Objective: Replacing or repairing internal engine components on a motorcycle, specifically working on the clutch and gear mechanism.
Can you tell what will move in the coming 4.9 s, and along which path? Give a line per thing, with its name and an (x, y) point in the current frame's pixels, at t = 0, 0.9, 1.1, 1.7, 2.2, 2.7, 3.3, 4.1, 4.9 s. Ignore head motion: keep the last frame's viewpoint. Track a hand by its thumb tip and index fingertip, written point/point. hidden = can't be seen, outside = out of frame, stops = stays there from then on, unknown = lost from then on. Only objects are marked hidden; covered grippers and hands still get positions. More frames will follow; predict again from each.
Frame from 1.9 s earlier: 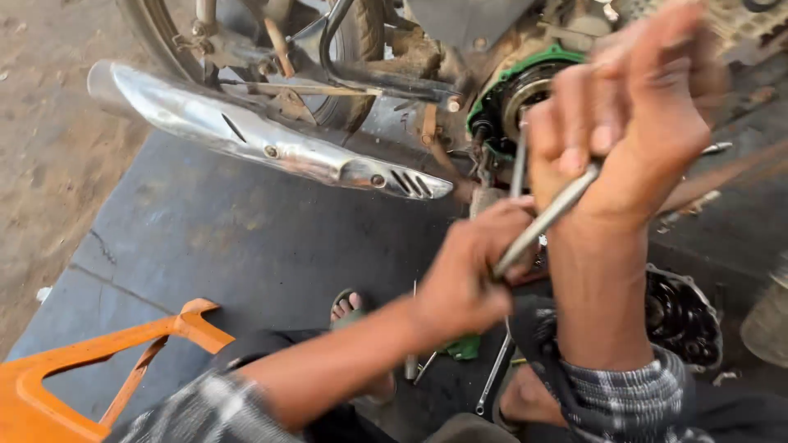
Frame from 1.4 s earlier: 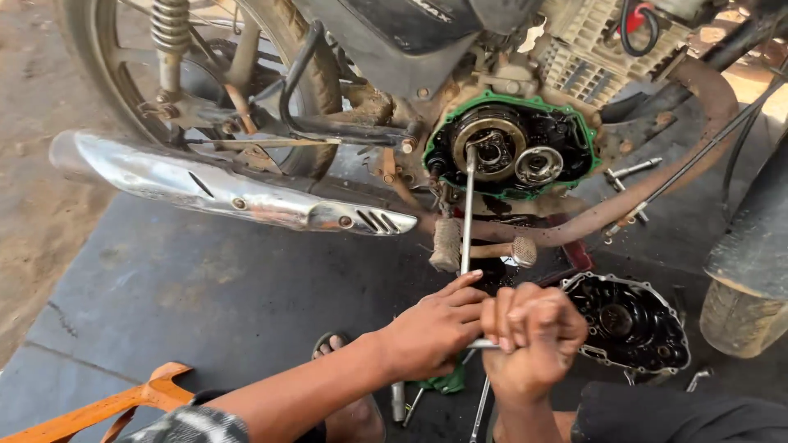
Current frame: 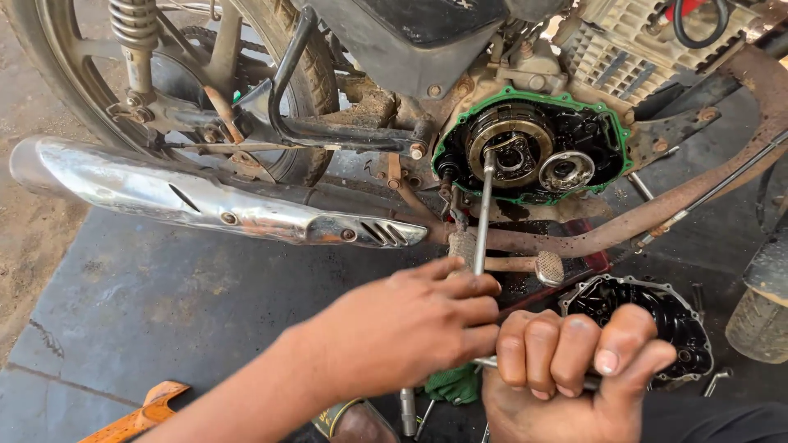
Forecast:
long steel T-handle socket wrench: (479, 271) (491, 288) (493, 275) (485, 272) (501, 303) (499, 276) (475, 307) (511, 292) (475, 288)
left hand: (467, 362)/(490, 339) (477, 378)/(500, 361) (472, 384)/(510, 351) (486, 339)/(468, 303) (497, 348)/(383, 229) (440, 350)/(489, 314) (456, 368)/(435, 346) outside/(501, 428) (468, 359)/(449, 380)
right hand: (669, 347)/(601, 358) (690, 359)/(626, 369) (690, 311)/(630, 341) (338, 313)/(359, 273) (477, 419)/(453, 326) (458, 393)/(441, 335) (503, 356)/(461, 328) (471, 396)/(509, 371) (474, 320)/(461, 309)

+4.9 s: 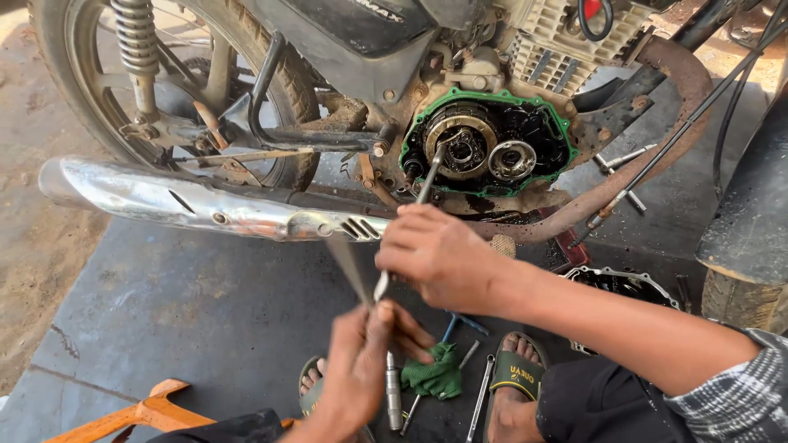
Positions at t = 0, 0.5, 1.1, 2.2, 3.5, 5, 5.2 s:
long steel T-handle socket wrench: (400, 246) (412, 236) (413, 228) (407, 248) (475, 272) (475, 259) (482, 259)
left hand: (392, 303)/(383, 327) (397, 350)/(423, 302) (404, 311)/(406, 272) (415, 330)/(415, 319) (430, 408)/(445, 397) (473, 358)/(492, 320) (477, 355)/(494, 320)
right hand: (400, 273)/(385, 261) (411, 267)/(398, 257) (411, 259)/(396, 245) (420, 254)/(403, 243) (477, 288)/(468, 270) (480, 283)/(465, 263) (481, 278)/(470, 262)

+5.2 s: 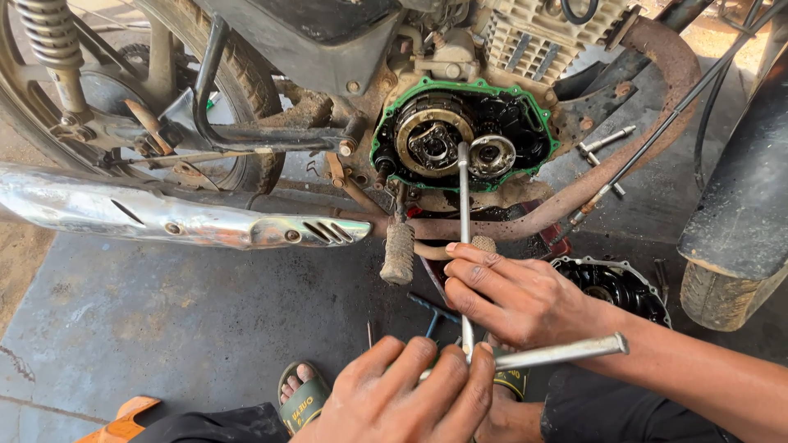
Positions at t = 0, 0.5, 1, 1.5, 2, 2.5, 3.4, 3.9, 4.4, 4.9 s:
long steel T-handle socket wrench: (467, 277) (464, 275) (457, 274) (456, 270) (458, 266) (466, 266) (453, 263) (457, 273) (454, 258) (452, 249)
left hand: (465, 388)/(482, 351) (471, 393)/(489, 354) (492, 371)/(435, 377) (472, 408)/(454, 415) (442, 437)/(483, 396) (388, 397)/(406, 304) unknown
right hand: (467, 296)/(455, 280) (468, 299)/(452, 282) (460, 300)/(447, 274) (456, 293)/(445, 272) (458, 284)/(447, 257) (472, 281)/(453, 256) (455, 284)/(443, 256) (457, 307)/(445, 280) (453, 284)/(439, 260) (454, 276)/(438, 246)

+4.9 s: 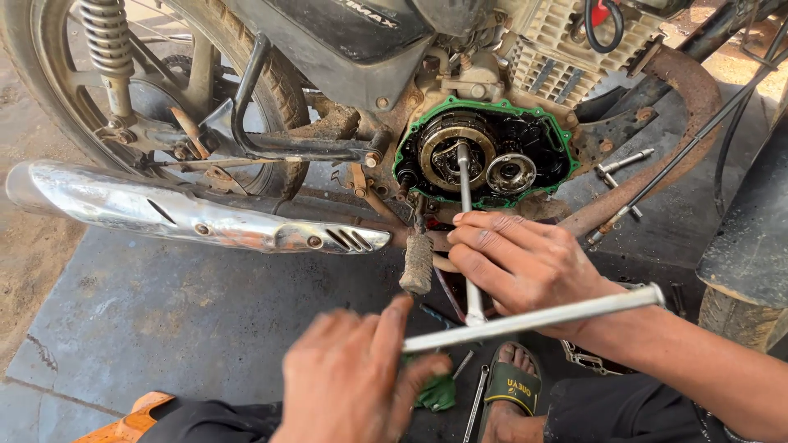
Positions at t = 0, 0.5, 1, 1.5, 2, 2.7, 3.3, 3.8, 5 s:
long steel T-handle socket wrench: (470, 252) (443, 268) (434, 250) (435, 264) (422, 270) (426, 256) (427, 272) (433, 263) (431, 271)
left hand: (450, 366)/(407, 290) (468, 363)/(447, 300) (462, 323)/(420, 255) (404, 379)/(442, 345) (444, 346)/(420, 311) (373, 370)/(408, 324) (414, 352)/(389, 317) (395, 366)/(420, 316) (442, 365)/(431, 310)
right hand: (471, 278)/(457, 249) (442, 286)/(427, 252) (426, 285)/(415, 260) (428, 297)/(415, 267) (428, 289)/(412, 265) (427, 283)/(413, 262) (430, 287)/(419, 272) (436, 291)/(421, 272) (448, 283)/(425, 263)

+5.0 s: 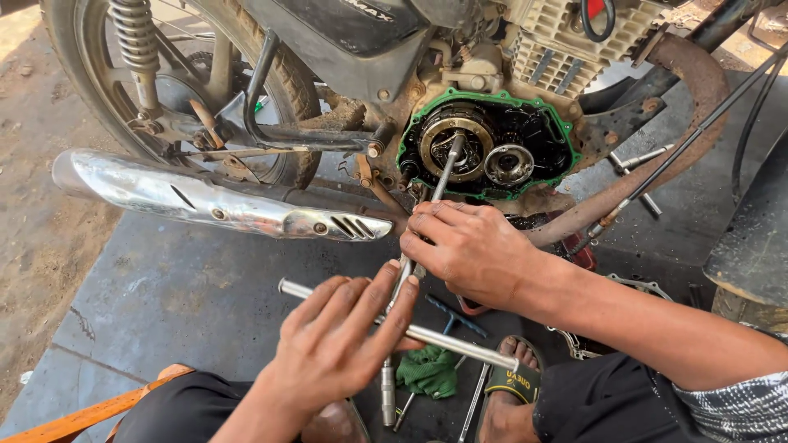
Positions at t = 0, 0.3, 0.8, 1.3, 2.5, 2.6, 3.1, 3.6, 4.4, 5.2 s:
long steel T-handle socket wrench: (416, 246) (421, 256) (424, 248) (417, 235) (421, 252) (423, 257) (416, 261) (435, 282) (421, 286) (422, 286)
left hand: (420, 332)/(412, 280) (401, 315)/(385, 275) (396, 334)/(403, 297) (382, 318)/(398, 289) (394, 320)/(412, 282) (423, 328)/(413, 280) (385, 340)/(383, 302) (457, 383)/(478, 361) (474, 393)/(489, 364) (475, 394)/(486, 365)
right hand: (436, 260)/(413, 240) (435, 269)/(416, 246) (439, 262)/(418, 244) (432, 261)/(409, 239) (435, 256)/(419, 246) (433, 256)/(419, 246) (429, 272)/(414, 262) (430, 324)/(417, 295) (431, 307)/(414, 281) (428, 304)/(414, 279)

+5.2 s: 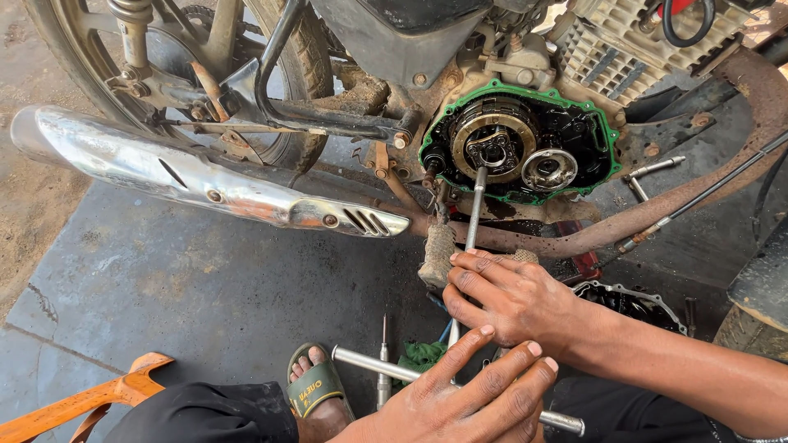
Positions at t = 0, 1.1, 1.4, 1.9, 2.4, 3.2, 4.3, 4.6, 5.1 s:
long steel T-handle socket wrench: (462, 295) (465, 281) (454, 289) (459, 294) (459, 291) (455, 297) (454, 292) (454, 290) (467, 312)
left hand: (527, 422)/(539, 390) (510, 380)/(531, 341) (422, 324)/(397, 273) (436, 405)/(475, 369) (438, 383)/(460, 356) (451, 372)/(419, 309) (459, 416)/(479, 371) (500, 394)/(464, 318) (419, 381)/(373, 327)
right hand: (465, 315)/(450, 287) (469, 316)/(451, 288) (457, 310)/(442, 288) (459, 319)/(444, 287) (456, 309)/(446, 292) (459, 320)/(443, 299) (448, 318)/(439, 294) (445, 311)/(430, 289) (435, 320)/(436, 304)

